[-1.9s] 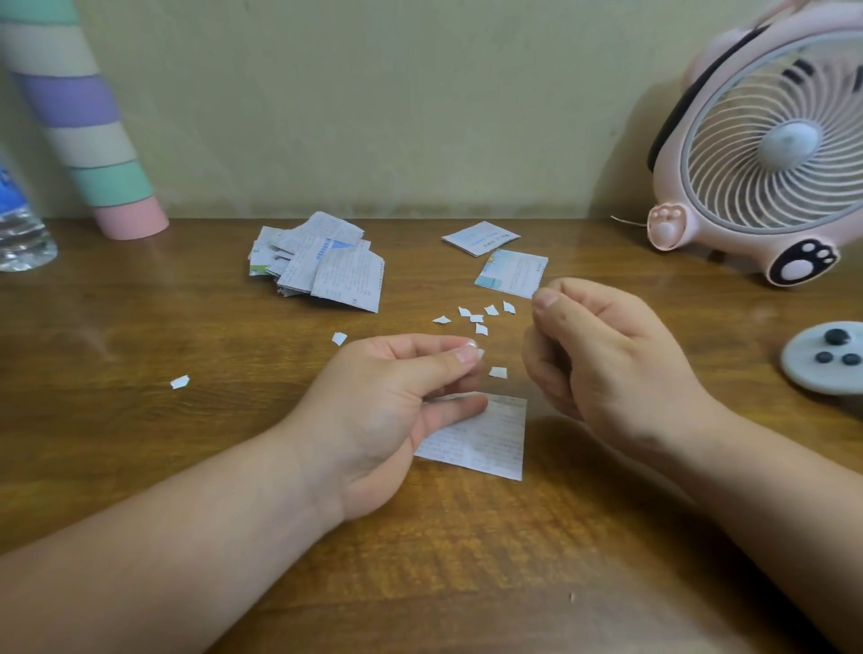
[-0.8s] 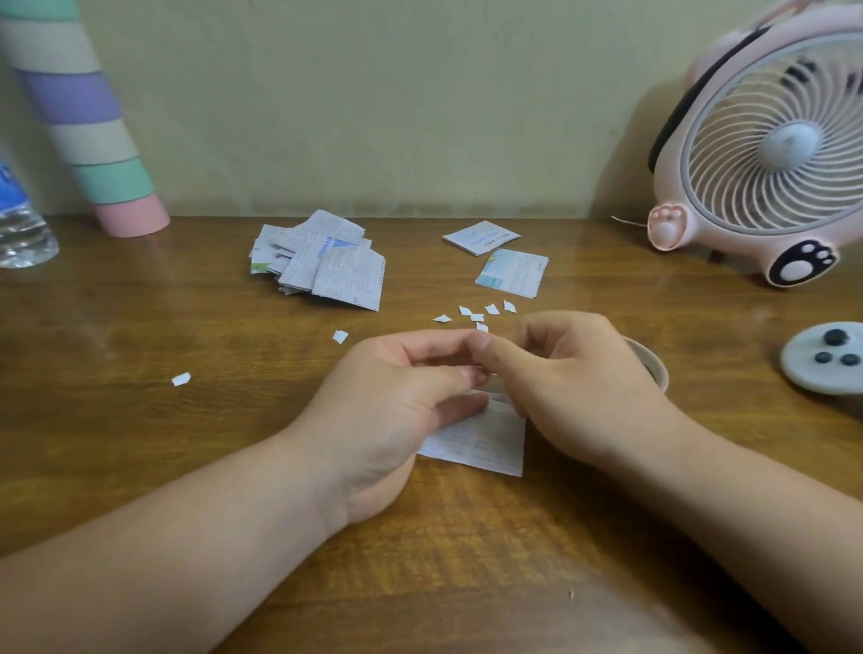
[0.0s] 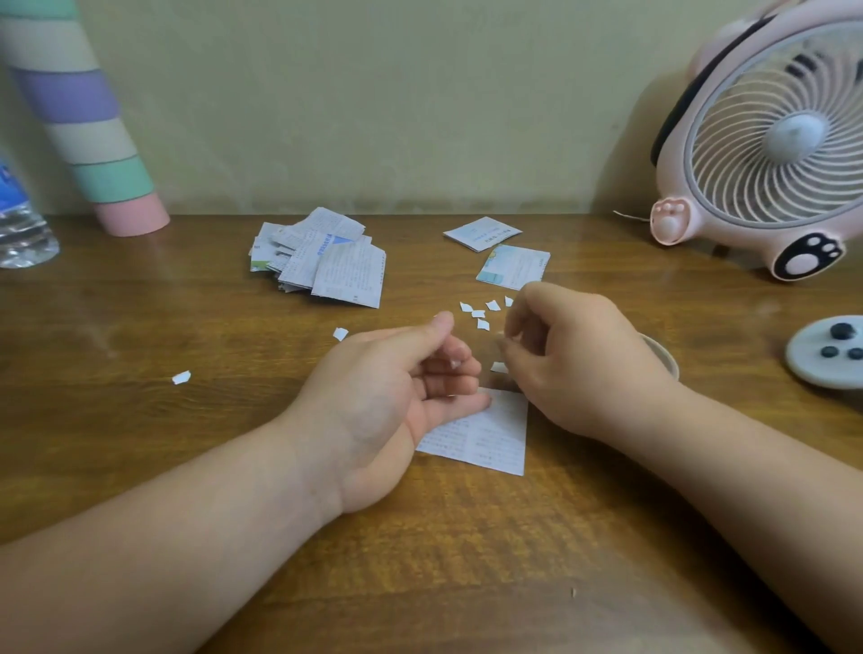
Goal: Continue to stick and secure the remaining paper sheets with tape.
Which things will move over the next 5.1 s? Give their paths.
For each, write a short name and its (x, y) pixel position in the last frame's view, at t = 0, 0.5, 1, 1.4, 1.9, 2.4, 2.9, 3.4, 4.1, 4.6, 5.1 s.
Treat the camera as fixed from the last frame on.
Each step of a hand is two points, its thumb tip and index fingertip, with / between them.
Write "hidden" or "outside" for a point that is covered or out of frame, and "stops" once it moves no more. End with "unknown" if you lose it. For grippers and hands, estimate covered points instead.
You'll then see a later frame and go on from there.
printed paper sheet with a photo on one side: (476, 432) (483, 451) (477, 457) (498, 420) (509, 334) (526, 363) (541, 331) (548, 326) (551, 329) (551, 332) (513, 316)
left hand: (460, 322)/(470, 356) (460, 302)/(450, 364) (366, 238)/(419, 277) (473, 374)/(462, 283) (462, 332)/(429, 274) (476, 339)/(434, 291) (485, 346)/(452, 298) (489, 341)/(505, 333) (500, 347)/(520, 327) (517, 376)/(519, 337) (486, 350)/(489, 358)
right hand: (506, 335)/(509, 338) (462, 413)/(468, 324) (481, 438)/(504, 431) (501, 406)/(494, 387) (532, 308)/(533, 265) (493, 354)/(501, 330) (488, 342)/(486, 351) (496, 345)/(491, 333) (498, 341)/(477, 333) (509, 335)/(478, 318) (523, 299)/(530, 281)

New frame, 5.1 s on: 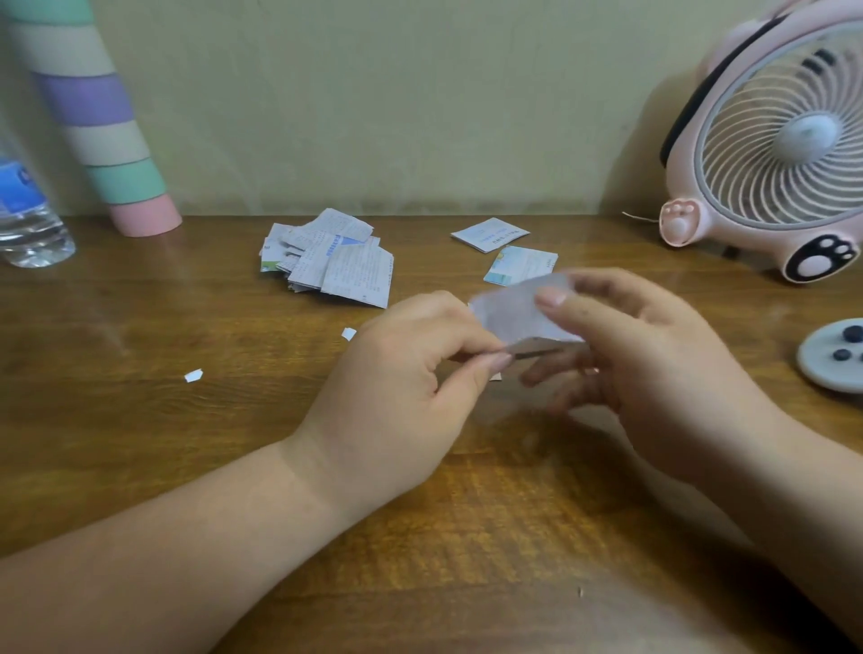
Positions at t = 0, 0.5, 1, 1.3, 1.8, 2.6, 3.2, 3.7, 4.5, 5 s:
printed paper sheet with a photo on one side: (520, 317) (547, 396) (539, 340) (488, 379) (503, 398) (495, 349) (501, 432) (470, 427) stops
thin white tape roll: (656, 348) (656, 348) (656, 348) (656, 348) (656, 348) (656, 348) (656, 348) (634, 365) (526, 373) (526, 363)
left hand: (494, 351)/(497, 359) (526, 387)/(524, 306) (457, 352)/(441, 269) (485, 360)/(465, 303) (494, 372)/(474, 304) (482, 380)/(463, 294) (515, 337)/(497, 419) (533, 387)/(519, 388) (510, 357)/(504, 347) (516, 359)/(513, 311)
right hand: (531, 300)/(538, 282) (512, 366)/(514, 323) (533, 346)/(540, 350) (501, 396)/(485, 403) (518, 360)/(541, 327) (547, 367)/(550, 353) (514, 414)/(517, 410) (609, 326)/(604, 284) (529, 376)/(511, 295) (521, 327)/(530, 356)

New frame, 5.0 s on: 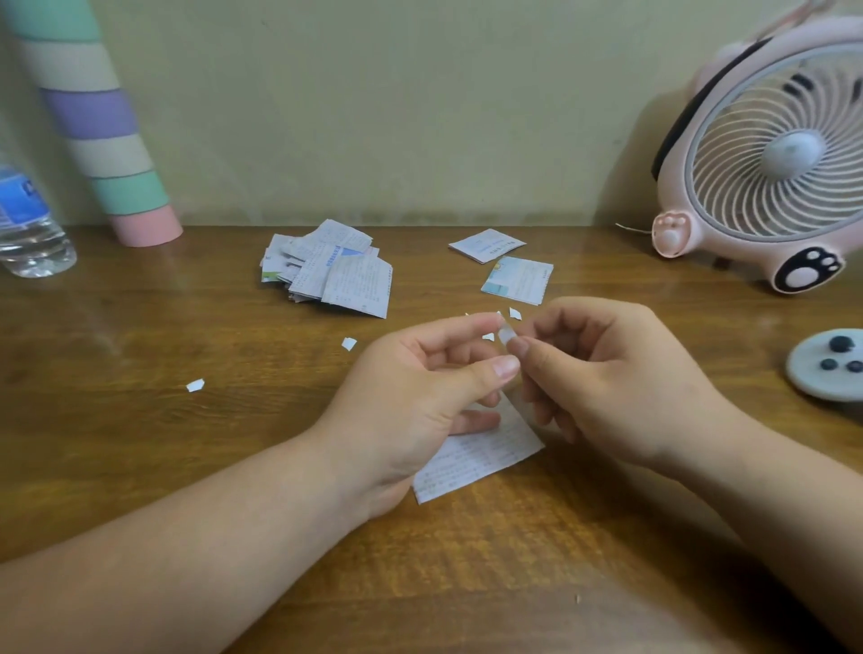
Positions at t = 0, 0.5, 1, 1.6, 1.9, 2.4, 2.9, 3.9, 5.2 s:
thin white tape roll: (523, 373) (518, 372) (514, 380) (486, 415) hidden hidden hidden hidden hidden
left hand: (513, 369)/(510, 323) (515, 357)/(457, 291) (500, 340)/(514, 336) (480, 341)/(486, 354) (488, 346)/(496, 352) (486, 373)/(494, 362) (454, 392)/(497, 368) (452, 318)/(502, 369) (448, 300)/(508, 373)
right hand: (517, 338)/(526, 366) (514, 334)/(520, 358) (496, 345)/(502, 368) (450, 446)/(449, 430) (534, 339)/(521, 325) (529, 360)/(533, 348) (498, 353)/(495, 359) (494, 363)/(504, 365) (494, 371)/(502, 372)

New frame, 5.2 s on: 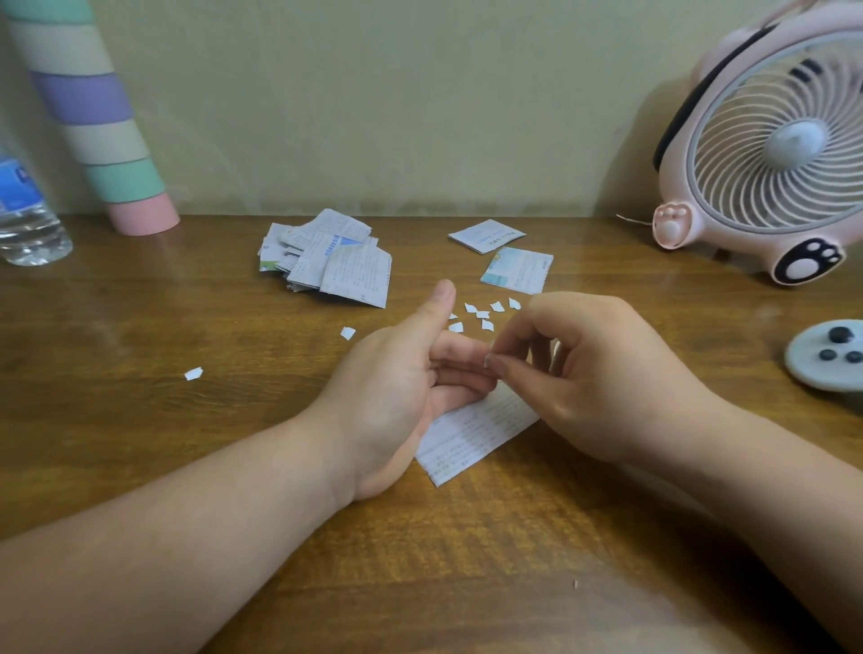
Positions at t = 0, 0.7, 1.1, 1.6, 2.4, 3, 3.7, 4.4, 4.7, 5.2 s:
left hand: (448, 288)/(508, 362) (454, 293)/(508, 362) (456, 295)/(506, 365) (463, 318)/(491, 361) (461, 317)/(494, 360) (471, 343)/(487, 357) (467, 325)/(476, 351) (349, 231)/(421, 284) (409, 224)/(403, 257) (490, 412)/(488, 299)
right hand: (494, 360)/(502, 361) (494, 363)/(506, 364) (492, 359)/(506, 363) (505, 353)/(512, 362) (497, 354)/(507, 361) (494, 363)/(506, 371) (535, 315)/(532, 329) (477, 408)/(483, 337) (476, 411)/(484, 349) (483, 430)/(491, 349)

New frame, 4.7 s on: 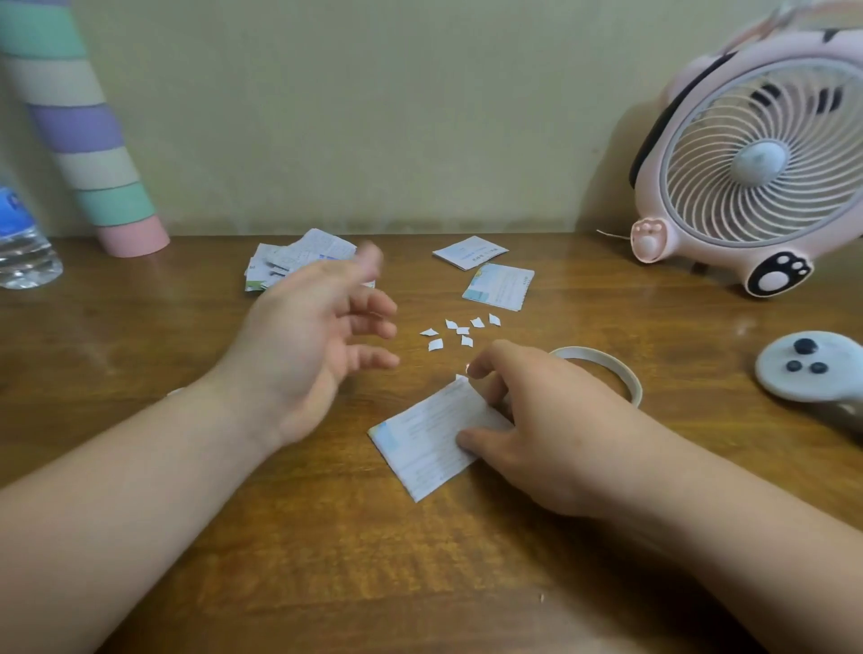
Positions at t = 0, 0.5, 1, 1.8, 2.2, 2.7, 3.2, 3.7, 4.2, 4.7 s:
printed paper sheet with a photo on one side: (437, 437) (442, 458) (480, 434) (518, 417) (534, 402) (538, 395) (548, 414) (529, 386) (513, 375) (514, 345)
left hand: (379, 249)/(378, 278) (464, 428)/(461, 317) (458, 395)/(456, 322) (472, 383)/(470, 346) (465, 383)/(481, 361) (470, 402)/(488, 370) (485, 390)/(475, 408) (472, 403)/(482, 418) (471, 393)/(496, 386) (463, 362)/(477, 345)
right hand: (450, 428)/(458, 365) (455, 446)/(465, 365) (468, 382)/(483, 400) (483, 369)/(462, 389) (487, 369)/(482, 407) (495, 375)/(481, 394) (482, 395)/(491, 421) (486, 400)/(472, 392) (486, 363)/(489, 367) (508, 330)/(507, 329)

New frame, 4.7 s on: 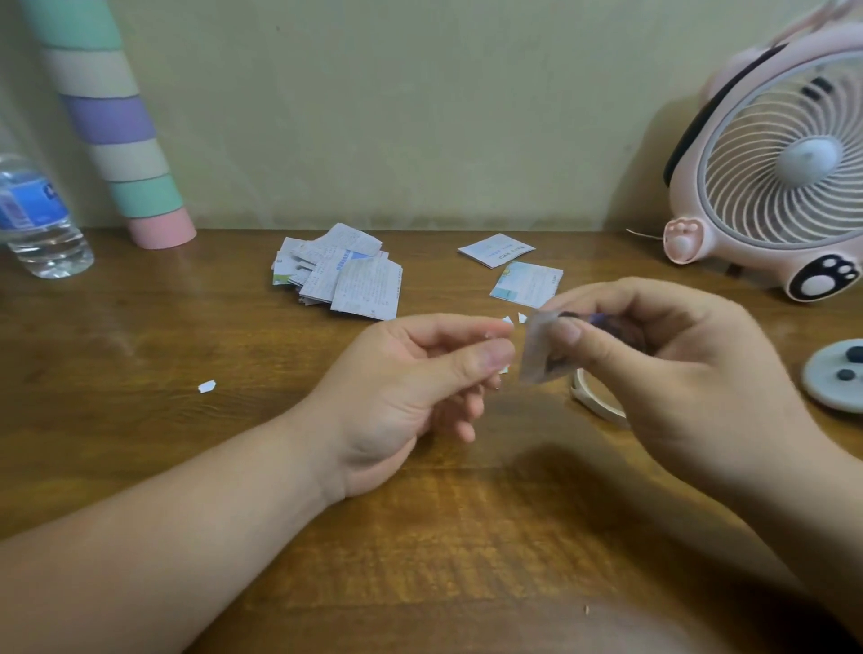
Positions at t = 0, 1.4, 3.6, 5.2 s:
printed paper sheet with a photo on one side: (566, 345) (538, 380) (522, 473) (498, 436)
left hand: (509, 362)/(521, 345) (496, 358)/(515, 360) (485, 361)/(503, 372) (454, 275)/(540, 397)
right hand: (555, 329)/(552, 328) (515, 372)/(508, 337) (513, 392)/(513, 395) (516, 386)/(509, 375)

